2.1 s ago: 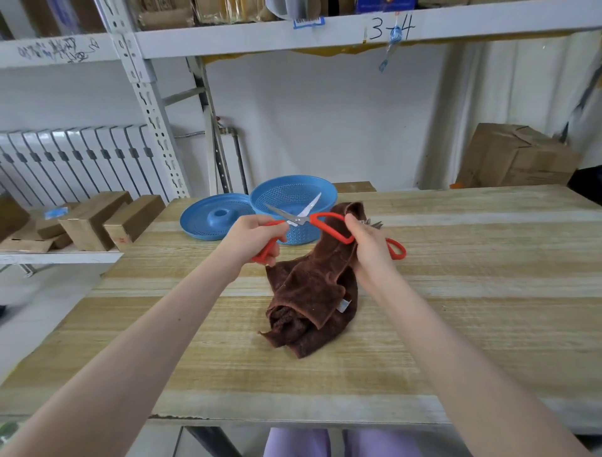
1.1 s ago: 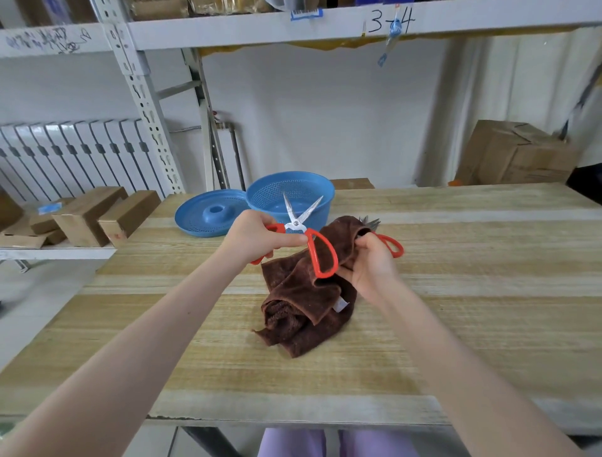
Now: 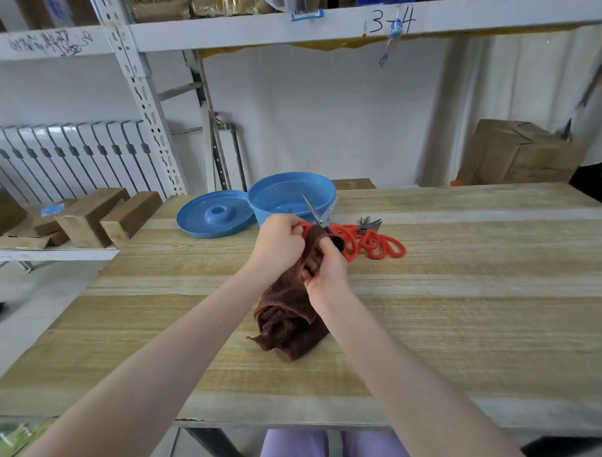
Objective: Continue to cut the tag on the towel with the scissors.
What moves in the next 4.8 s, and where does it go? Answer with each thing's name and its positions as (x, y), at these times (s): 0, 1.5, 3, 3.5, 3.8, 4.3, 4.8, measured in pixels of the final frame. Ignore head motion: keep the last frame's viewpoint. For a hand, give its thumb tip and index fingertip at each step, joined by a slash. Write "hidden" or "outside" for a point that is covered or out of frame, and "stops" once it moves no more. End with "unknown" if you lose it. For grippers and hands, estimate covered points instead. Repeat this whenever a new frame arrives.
red-handled scissors: (323, 225) (317, 212) (316, 239) (321, 245) (321, 242) (322, 243) (316, 243)
brown towel: (293, 300) (293, 301) (305, 296) (308, 297) (308, 297) (308, 295) (313, 295)
left hand: (294, 226)/(311, 231) (291, 225)/(304, 222) (333, 252)/(288, 246) (340, 260)/(296, 253) (340, 258)/(295, 251) (341, 258)/(296, 250) (335, 257)/(286, 251)
right hand: (311, 236)/(308, 238) (311, 216)/(309, 218) (323, 237)/(313, 241) (331, 241)/(322, 243) (331, 239)/(323, 239) (333, 239)/(324, 241) (339, 246)/(328, 247)

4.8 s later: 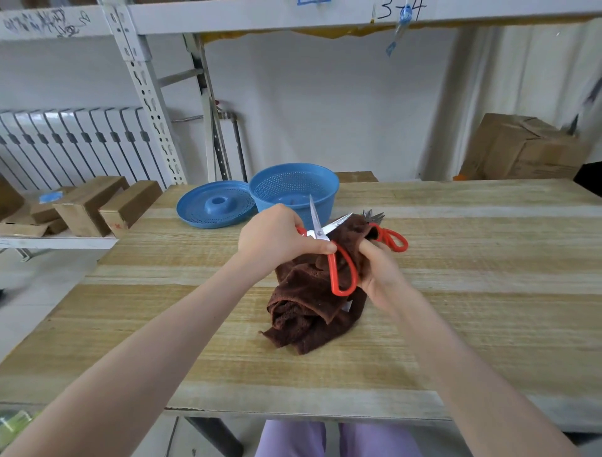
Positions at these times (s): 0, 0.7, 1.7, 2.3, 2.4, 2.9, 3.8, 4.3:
red-handled scissors: (320, 235) (329, 235) (327, 236) (327, 232) (328, 232) (327, 232) (324, 222) (330, 225)
left hand: (339, 249)/(289, 242) (351, 250)/(303, 241) (346, 250)/(299, 241) (346, 248)/(300, 240) (348, 247)/(300, 238) (347, 249)/(298, 239) (341, 235)/(292, 231) (349, 240)/(298, 235)
right hand: (342, 238)/(330, 239) (338, 225)/(330, 232) (336, 232)/(329, 237) (336, 230)/(327, 232) (337, 227)/(330, 230) (335, 230)/(328, 231) (345, 233)/(345, 218) (341, 215)/(334, 226)

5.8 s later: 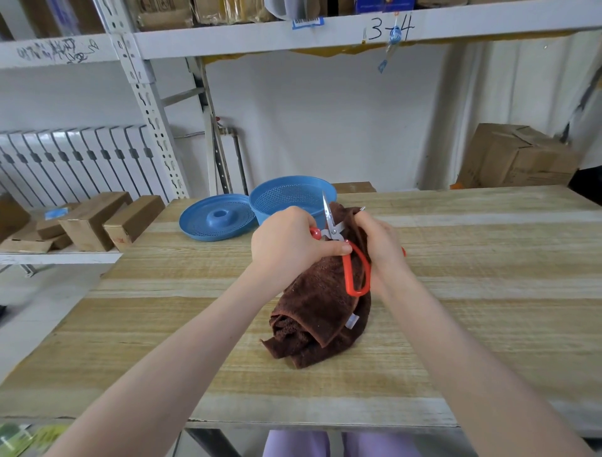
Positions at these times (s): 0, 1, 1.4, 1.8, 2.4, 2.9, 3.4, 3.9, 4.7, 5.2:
red-handled scissors: (333, 235) (333, 238) (332, 242) (331, 243) (327, 245) (327, 245) (328, 243) (328, 246) (332, 240) (329, 239)
left hand: (352, 247)/(302, 242) (353, 251)/(303, 244) (353, 253)/(302, 248) (351, 256)/(300, 249) (348, 257)/(296, 252) (346, 259)/(297, 254) (348, 256)/(297, 250) (347, 256)/(297, 252) (351, 252)/(299, 247) (348, 250)/(297, 247)
right hand: (345, 223)/(340, 226) (343, 230)/(339, 230) (343, 230)/(339, 235) (339, 233)/(339, 240) (337, 236)/(339, 245) (340, 233)/(337, 242) (341, 233)/(343, 245) (337, 235)/(336, 247) (350, 228)/(345, 236) (340, 228)/(338, 238)

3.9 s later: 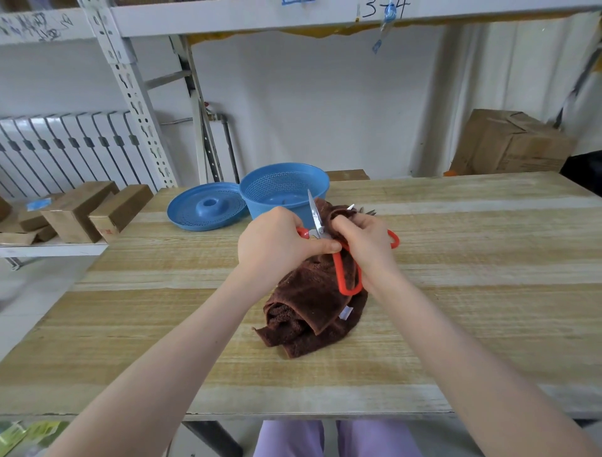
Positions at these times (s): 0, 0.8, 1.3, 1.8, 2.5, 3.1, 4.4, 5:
brown towel: (315, 289) (317, 288) (315, 287) (316, 287) (316, 288) (316, 290) (339, 281) (348, 302)
left hand: (341, 244)/(289, 240) (344, 240)/(291, 236) (341, 238)/(289, 236) (342, 242)/(289, 239) (344, 241)/(291, 236) (341, 250)/(286, 240) (330, 246)/(272, 239) (336, 246)/(281, 240)
right hand: (330, 223)/(329, 235) (343, 215)/(338, 224) (333, 215)/(331, 225) (336, 216)/(334, 222) (336, 211)/(336, 223) (344, 226)/(341, 239) (359, 206)/(352, 214) (364, 284)/(370, 283)

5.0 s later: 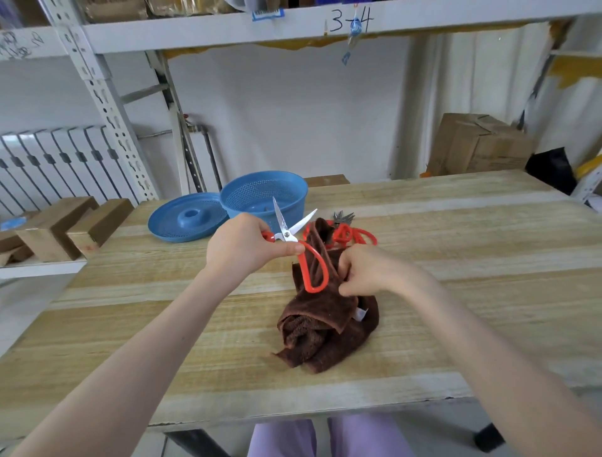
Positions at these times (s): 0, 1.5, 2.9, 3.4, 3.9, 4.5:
red-handled scissors: (287, 236) (299, 237) (297, 239) (298, 236) (293, 233) (294, 232)
brown towel: (327, 303) (317, 298) (318, 300) (317, 299) (315, 297) (315, 291)
right hand: (342, 284)/(348, 283) (311, 226)/(303, 232) (310, 234)/(300, 239) (310, 227)/(299, 230) (304, 231)/(295, 231) (312, 220)/(301, 223)

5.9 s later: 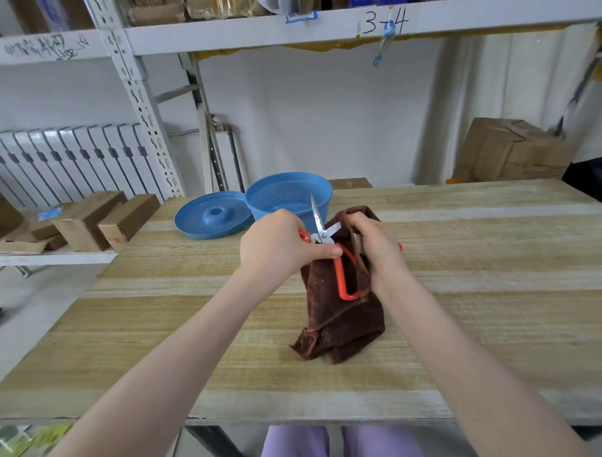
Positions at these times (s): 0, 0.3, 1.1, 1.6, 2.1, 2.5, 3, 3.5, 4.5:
right hand: (339, 224)/(330, 228) (338, 227)/(328, 231) (336, 227)/(327, 235) (337, 224)/(326, 232) (333, 221)/(324, 232) (324, 228)/(320, 241) (326, 226)/(322, 236) (324, 225)/(316, 236) (332, 219)/(326, 233)

